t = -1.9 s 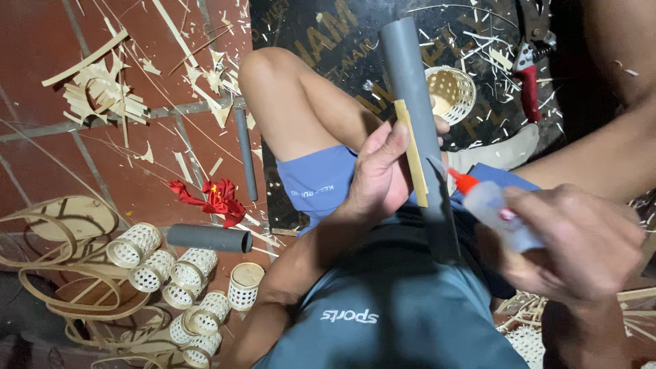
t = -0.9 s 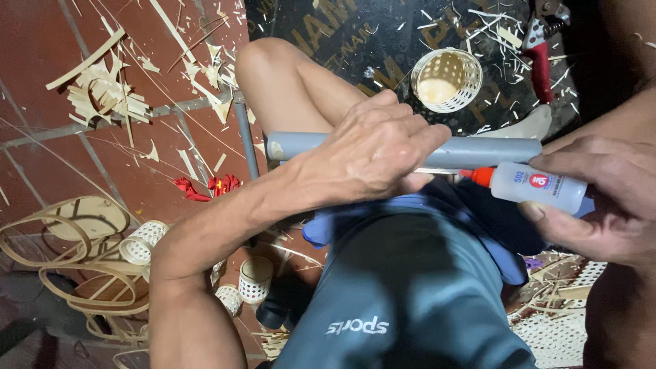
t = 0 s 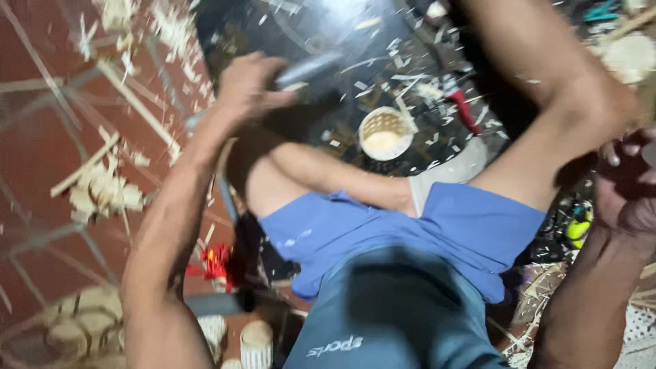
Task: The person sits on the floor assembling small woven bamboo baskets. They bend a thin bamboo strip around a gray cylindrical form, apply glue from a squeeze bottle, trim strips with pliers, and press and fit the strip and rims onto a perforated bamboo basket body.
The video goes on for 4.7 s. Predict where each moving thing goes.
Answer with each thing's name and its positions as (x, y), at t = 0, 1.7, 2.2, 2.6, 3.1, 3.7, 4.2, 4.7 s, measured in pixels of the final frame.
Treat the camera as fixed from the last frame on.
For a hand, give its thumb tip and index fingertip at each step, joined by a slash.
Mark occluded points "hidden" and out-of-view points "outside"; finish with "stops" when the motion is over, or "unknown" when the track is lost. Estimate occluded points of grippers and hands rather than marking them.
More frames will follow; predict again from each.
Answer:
gray pipe with a bamboo strip attached: (282, 82) (170, 75) (180, 102) stops
dark metal pliers: hidden outside outside outside outside (390, 103) (375, 117) (383, 148)
long thin bamboo strip: hidden hidden hidden hidden (285, 37) (356, 92) (356, 104) (361, 123)
left hand: (292, 94)/(288, 66) (190, 74)/(165, 64) (231, 81)/(218, 72) (299, 82)/(305, 80) (283, 41)/(286, 24) (350, 101)/(355, 90) (353, 108)/(356, 103) (360, 132)/(357, 132)
right hand: (655, 160)/(651, 153) (654, 91)/(655, 97) (588, 101)/(600, 104) (418, 37)/(418, 38) (411, 20)/outside (427, 118)/(423, 108) (416, 132)/(413, 123) (419, 172)/(411, 169)

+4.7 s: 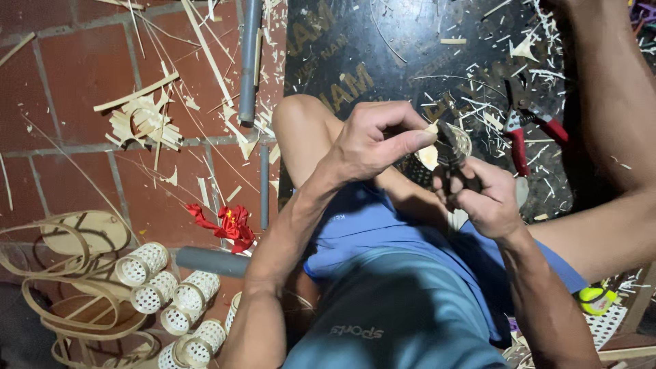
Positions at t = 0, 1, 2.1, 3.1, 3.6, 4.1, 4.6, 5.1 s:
dark metal pliers: (452, 159) (516, 152) (469, 145) (434, 168) (468, 32) hidden hidden hidden
long thin bamboo strip: (430, 130) (434, 123) (438, 127) (411, 136) (360, 97) (484, 114) (562, 165) (498, 181)
small perforated bamboo basket: (439, 150) (439, 150) (439, 150) (439, 150) (439, 150) (439, 150) (433, 147) (427, 160)
left hand: (427, 138)/(423, 137) (329, 129)/(334, 124) (434, 132)/(438, 125) (407, 139)/(402, 139) (303, 85)/(322, 88) (321, 57)/(344, 76) (414, 155)/(401, 142) (437, 140)/(447, 133)
right hand: (459, 194)/(453, 188) (496, 184)/(503, 177) (474, 177)/(473, 163) (442, 206)/(439, 201) (465, 56)/(480, 36) (604, 137)/(569, 124) outside/(631, 224) (618, 225)/(599, 218)

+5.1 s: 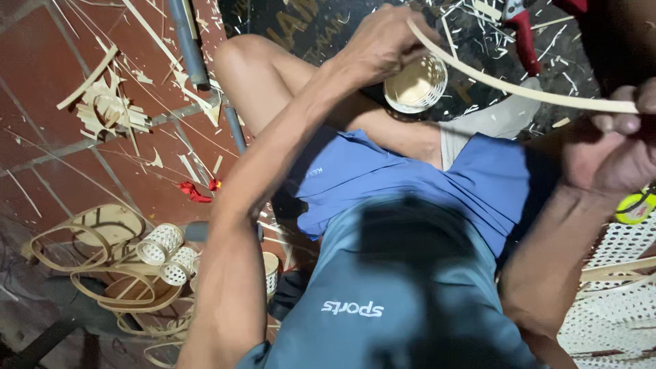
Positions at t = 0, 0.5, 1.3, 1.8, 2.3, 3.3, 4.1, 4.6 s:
long thin bamboo strip: (507, 88) (445, 126) (418, 53) (416, 53) (416, 53) (412, 57) stops
left hand: (423, 53)/(435, 41) (361, 123)/(375, 114) (418, 119)/(422, 108) (412, 114)/(418, 107) (407, 119)/(409, 112) (398, 123)/(394, 121) (399, 122)/(409, 110) (396, 122)/(411, 108)
right hand: outside/(639, 107) (560, 121)/(542, 105) (459, 121)/(446, 110) (456, 119)/(443, 106) (447, 114)/(436, 103) (419, 120)/(413, 103) (437, 121)/(425, 110) (432, 121)/(418, 108)

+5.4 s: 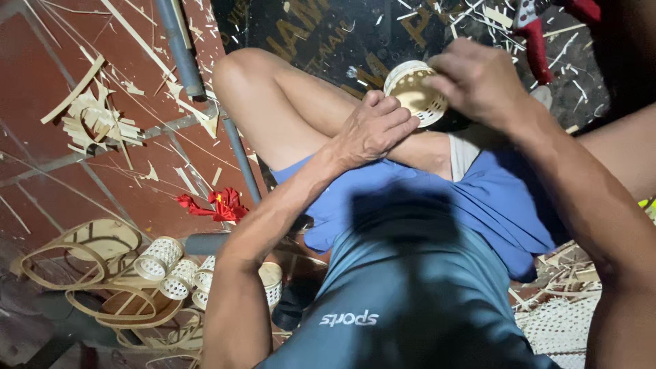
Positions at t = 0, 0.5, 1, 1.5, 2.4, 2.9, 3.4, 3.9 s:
long thin bamboo strip: (408, 65) (416, 63) (415, 61) (384, 56) (370, 36) (348, 18) (352, 17) (403, 26)
red-handled pruning shears: (535, 21) (535, 21) (535, 21) (535, 21) (542, 5) (483, 145) (476, 149) (520, 9)
small perforated bamboo basket: (417, 95) (416, 92) (416, 92) (416, 91) (420, 117) stops
left hand: (404, 135)/(418, 120) (403, 130)/(414, 119) (400, 125)/(406, 119) (397, 122)/(400, 118) (399, 77)/(408, 61) (432, 88)/(434, 69) (422, 91)/(423, 73) (373, 107)/(379, 96)
right hand: (435, 78)/(440, 65) (433, 117)/(433, 105) (426, 124)/(426, 115) (440, 71)/(416, 55) (534, 35)/outside (488, 150)/(508, 86) (484, 150)/(491, 103) (510, 36)/outside

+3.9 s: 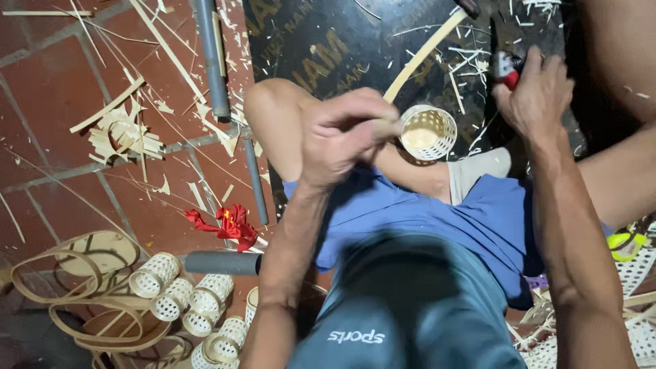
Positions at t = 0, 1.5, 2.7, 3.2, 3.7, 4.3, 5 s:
long thin bamboo strip: (415, 64) (426, 109) (420, 109) (421, 110) (419, 109) stops
small perforated bamboo basket: (427, 133) (424, 132) (417, 133) stops
left hand: (387, 127)/(392, 119) (413, 173)/(424, 165) (404, 166)/(408, 162) (399, 164)/(400, 160) (399, 167)/(395, 164) (399, 168)/(415, 159) (401, 164)/(409, 153)
right hand: (499, 88)/(533, 47) (443, 181)/(434, 166) (439, 183)/(432, 169) (423, 168)/(421, 157) (422, 172)/(418, 158) (437, 173)/(423, 157) (435, 166)/(423, 156)

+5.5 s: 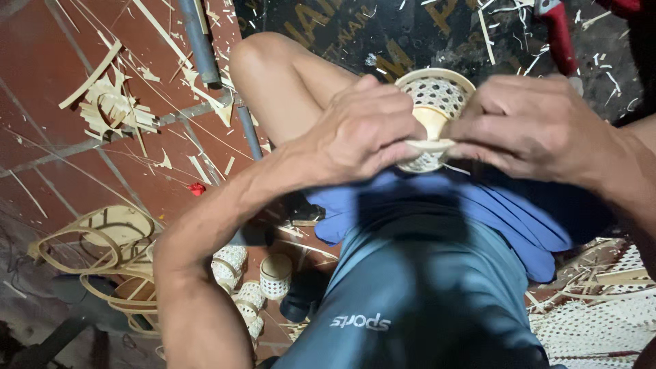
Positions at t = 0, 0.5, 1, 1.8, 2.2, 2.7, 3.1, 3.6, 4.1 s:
long thin bamboo strip: (435, 72) (434, 99) (439, 101) (457, 102) (454, 50) (445, 38) (445, 56) (441, 58) (441, 60)
small perforated bamboo basket: (433, 115) (432, 133) (435, 140) (453, 147) (447, 67) (445, 74) (445, 88) (443, 91) (443, 94)
left hand: (416, 156)/(416, 138) (405, 177)/(416, 161) (416, 189)/(414, 180) (411, 187)/(415, 180) (449, 138)/(449, 117) (419, 61)/(435, 31) (423, 88)/(432, 54) (426, 81)/(425, 79) (421, 84)/(421, 81)
right hand: (455, 152)/(453, 131) (462, 170)/(471, 152) (478, 192)/(450, 168) (505, 208)/(482, 174) (490, 80)/(497, 77) (463, 48)/(477, 45) (464, 70)/(464, 60) (456, 68)/(466, 70) (450, 71)/(466, 70)

